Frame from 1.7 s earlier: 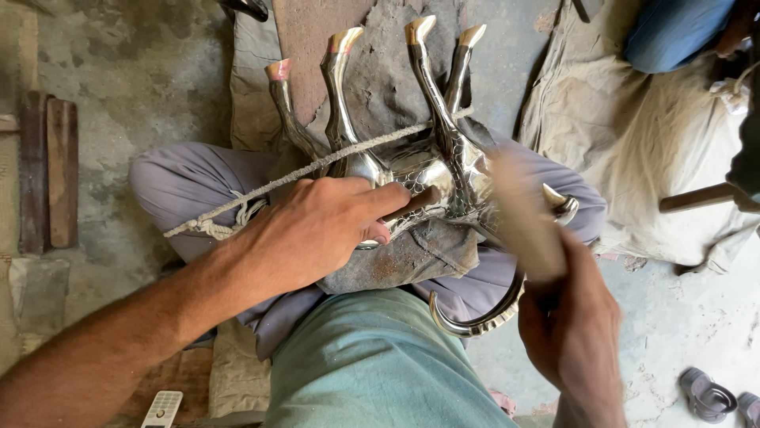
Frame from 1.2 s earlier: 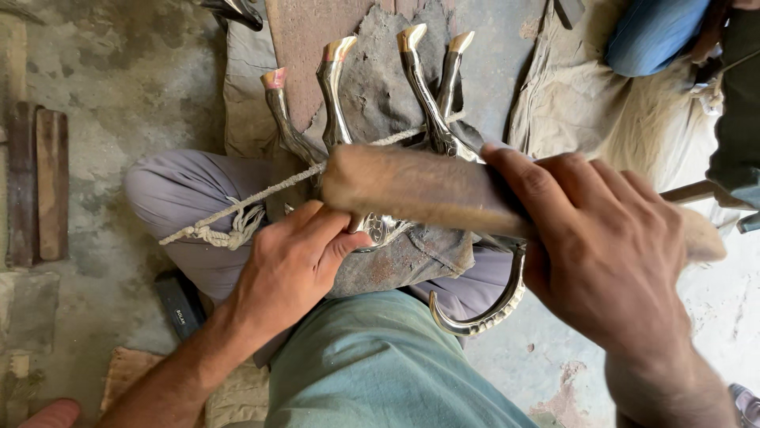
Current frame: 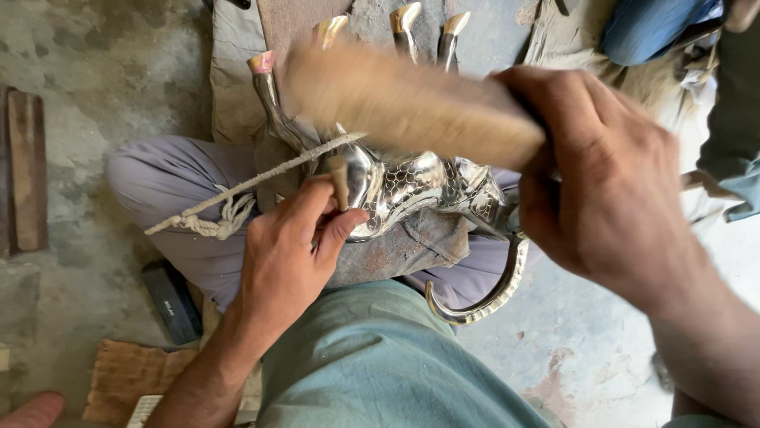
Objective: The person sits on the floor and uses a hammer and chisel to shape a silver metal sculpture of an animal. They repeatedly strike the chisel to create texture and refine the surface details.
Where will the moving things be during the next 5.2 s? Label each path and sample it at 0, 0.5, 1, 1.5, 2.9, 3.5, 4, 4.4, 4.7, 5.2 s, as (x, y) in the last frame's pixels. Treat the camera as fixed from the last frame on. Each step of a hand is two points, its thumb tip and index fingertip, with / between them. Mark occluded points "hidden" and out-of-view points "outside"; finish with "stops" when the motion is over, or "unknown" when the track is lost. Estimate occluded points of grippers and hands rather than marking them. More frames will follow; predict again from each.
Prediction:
wooden mallet stick: (457, 117) (529, 102) (424, 102) (458, 196) (245, 355) (270, 354) (343, 286) (414, 314) (393, 309) (276, 341)
small chisel: (341, 190) (352, 168) (329, 177) (273, 228) hidden (245, 264) (256, 307) (251, 314) hidden hidden
left hand: (362, 217)/(337, 207) (371, 200)/(351, 174) (358, 196)/(337, 194) (304, 232)/(290, 216) (318, 242)/(310, 236) (318, 246)/(308, 234) (325, 247)/(313, 235) (354, 269)/(335, 259) (345, 264)/(322, 248) (338, 254)/(323, 242)
right hand: (532, 133)/(495, 98) (575, 133)/(576, 82) (531, 113)/(490, 88) (524, 170)/(501, 126) (269, 292)/(246, 277) (310, 308)/(288, 274) (407, 276)/(394, 255) (430, 266)/(447, 229) (438, 292)/(453, 248) (325, 305)/(315, 266)

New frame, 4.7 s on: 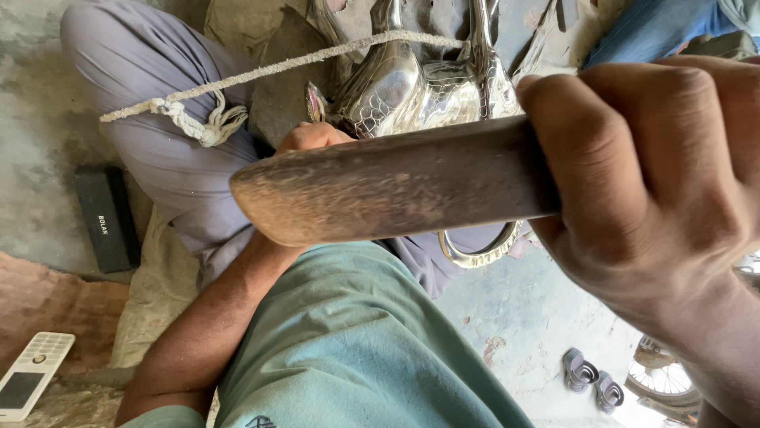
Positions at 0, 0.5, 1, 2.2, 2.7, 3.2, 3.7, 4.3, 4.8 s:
wooden mallet stick: (469, 176) (378, 161) (426, 182) (603, 191) (603, 216) (576, 241) (504, 257) (621, 254) (680, 152)
small chisel: hidden hidden hidden (477, 137) (466, 146) (466, 176) (462, 197) outside outside
left hand: (371, 172)/(354, 148) (356, 169)/(345, 151) (366, 151)/(350, 129) (458, 164)/(491, 119) (436, 154)/(467, 137) (429, 149)/(476, 156) (434, 153)/(478, 171) (366, 11)/outside outside
right hand: (525, 157)/(562, 105) (441, 129)/(463, 67) (536, 139)/(559, 77) (566, 239)/(609, 221) (536, 250)/(585, 227) (521, 259)/(567, 247) (509, 275)/(557, 253) (554, 257)/(594, 241) (595, 175)/(644, 152)

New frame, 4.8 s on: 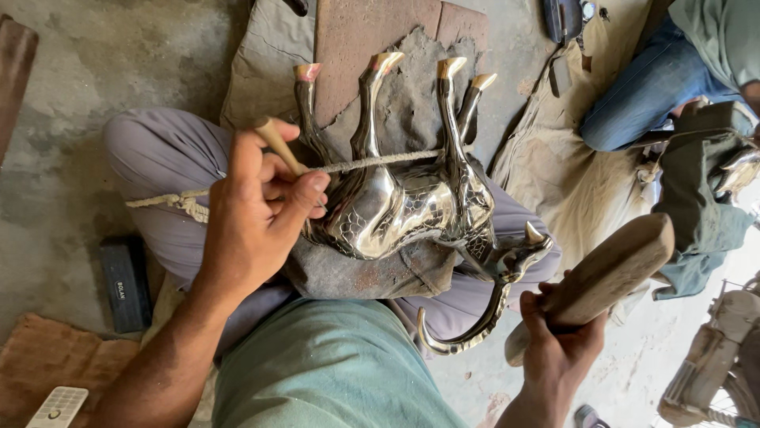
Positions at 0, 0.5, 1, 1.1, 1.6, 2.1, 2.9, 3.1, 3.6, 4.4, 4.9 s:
wooden mallet stick: (594, 285) (526, 169) (181, 166) (279, 136) (351, 112) (409, 101) (462, 124) (470, 132) (516, 114) (483, 102) (480, 23)
small chisel: (281, 149) (271, 209) (282, 214) (284, 215) (293, 219) (321, 190) (329, 176) (333, 180) (327, 161) (310, 108) (329, 114)
left hand: (322, 174)/(298, 142) (311, 202)/(273, 195) (316, 222)/(312, 214) (320, 218)/(316, 208) (329, 210)/(315, 196) (342, 197)/(325, 193) (349, 192)/(334, 175) (350, 189)/(334, 176) (316, 148)/(309, 118) (332, 158)/(321, 112) (363, 160)/(350, 118)
right hand: (527, 297)/(569, 279) (548, 189)/(578, 147) (249, 107)/(223, 62) (250, 105)/(225, 66) (396, 86)/(394, 65) (435, 41)/(431, 31) (517, 115)/(488, 56) (526, 129)/(504, 74) (577, 146)/(568, 64) (536, 161)/(525, 87) (517, 130)/(517, 65)

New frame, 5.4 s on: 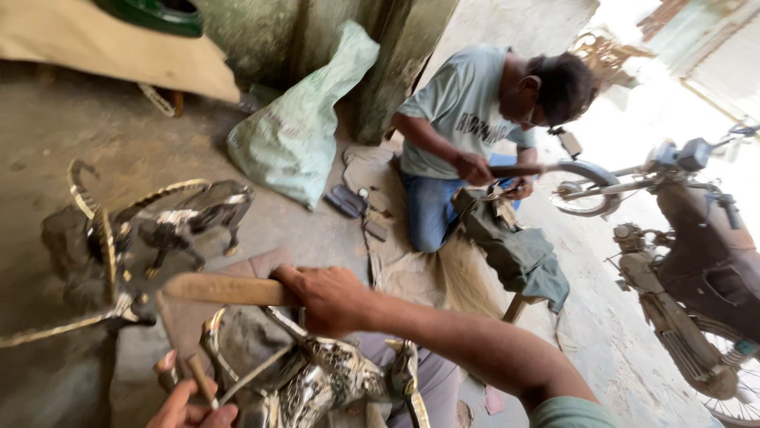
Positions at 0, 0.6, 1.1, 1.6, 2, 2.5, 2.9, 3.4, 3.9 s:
wooden mallet stick: (243, 290) (191, 309) (229, 274) (331, 339) (410, 347) (392, 343) (284, 286) (277, 285) (354, 325)
small chisel: (203, 383) (150, 412) (182, 398) (257, 379) (228, 377) (212, 377) (206, 383) (215, 378) (271, 360)
left hand: (252, 385)/(234, 360) (196, 411)/(173, 417) (219, 406)/(197, 411) (255, 409)/(255, 374) (243, 399)/(237, 377) (246, 376)/(217, 381) (239, 380)/(214, 390) (244, 379)/(220, 392) (270, 384)/(270, 354)
right hand: (313, 307)/(286, 285) (265, 303)/(216, 283) (273, 299)/(245, 263) (369, 347)/(349, 319) (395, 404)/(408, 371) (395, 385)/(400, 355) (327, 280)/(293, 261) (296, 269)/(263, 264) (383, 338)/(374, 298)

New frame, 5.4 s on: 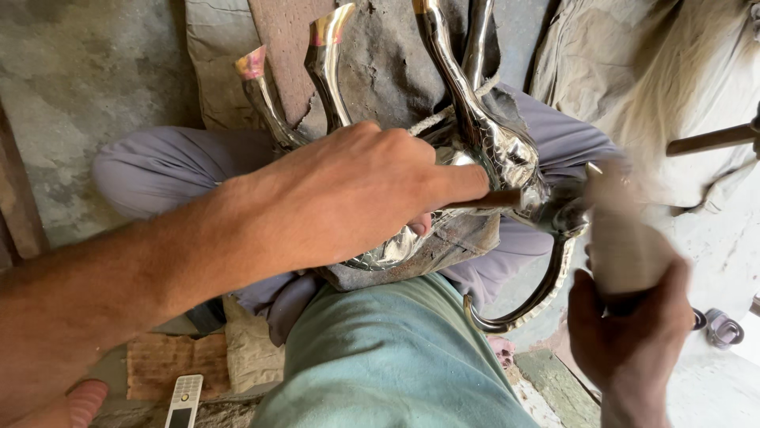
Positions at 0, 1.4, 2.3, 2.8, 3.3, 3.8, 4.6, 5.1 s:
wooden mallet stick: (623, 244) outside (591, 206) (656, 303) (648, 272) (671, 192) (660, 41) outside
small chisel: (481, 201) (327, 162) (489, 168) (498, 219) (500, 179) (491, 151) (297, 115) (314, 145)
left hand: (435, 182)/(480, 173) (385, 171)/(345, 175) (444, 177)/(481, 147) (447, 210)/(481, 204) (455, 203)/(498, 161) (439, 167)/(471, 149) (358, 135)/(316, 128) (369, 152)/(332, 157)
right hand: (590, 274)/(628, 232) outside (614, 246)/(663, 196) (563, 313)/(617, 286) (591, 306)/(648, 277) (616, 247)/(673, 201) (692, 100)/outside outside

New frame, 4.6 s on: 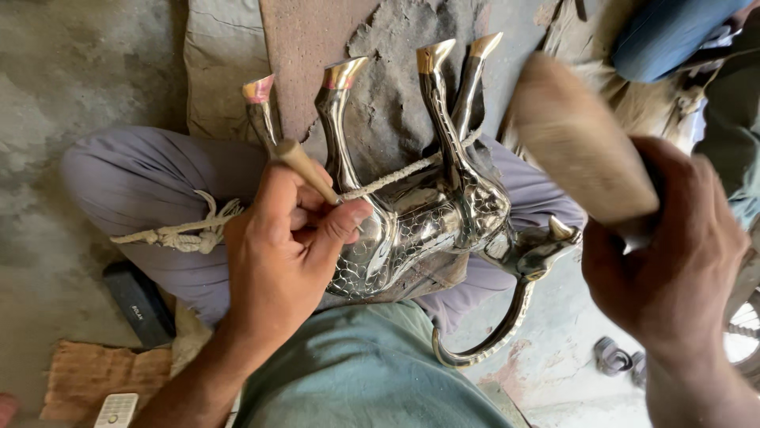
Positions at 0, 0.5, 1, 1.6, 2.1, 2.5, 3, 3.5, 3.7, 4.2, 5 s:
wooden mallet stick: (588, 155) (415, 115) (616, 101) (644, 275) (535, 129) (486, 109) (601, 95) (587, 282) (631, 296) (554, 163) (417, 148)
small chisel: (311, 175) (321, 199) (407, 174) (464, 214) (404, 166) (333, 184) (375, 182) (454, 217) (455, 234) (408, 182) (299, 208)
left hand: (360, 197)/(324, 185) (366, 211)/(334, 209) (403, 211)/(396, 177) (408, 209)/(457, 194) (373, 186)/(386, 157) (365, 204)/(329, 204) (383, 221)/(366, 187) (406, 217)/(448, 199) (408, 217)/(442, 217) (367, 193)/(396, 171) (333, 230)/(306, 228)
right hand: (607, 200)/(648, 152) (526, 94)/(475, 16) (620, 183)/(638, 131) (564, 307)/(612, 264) (590, 162)/(595, 113) (565, 102)/(540, 43) (605, 178)/(622, 118) (556, 319)/(600, 285) (531, 325)/(593, 283) (566, 207)/(588, 163) (442, 108)/(402, 97)

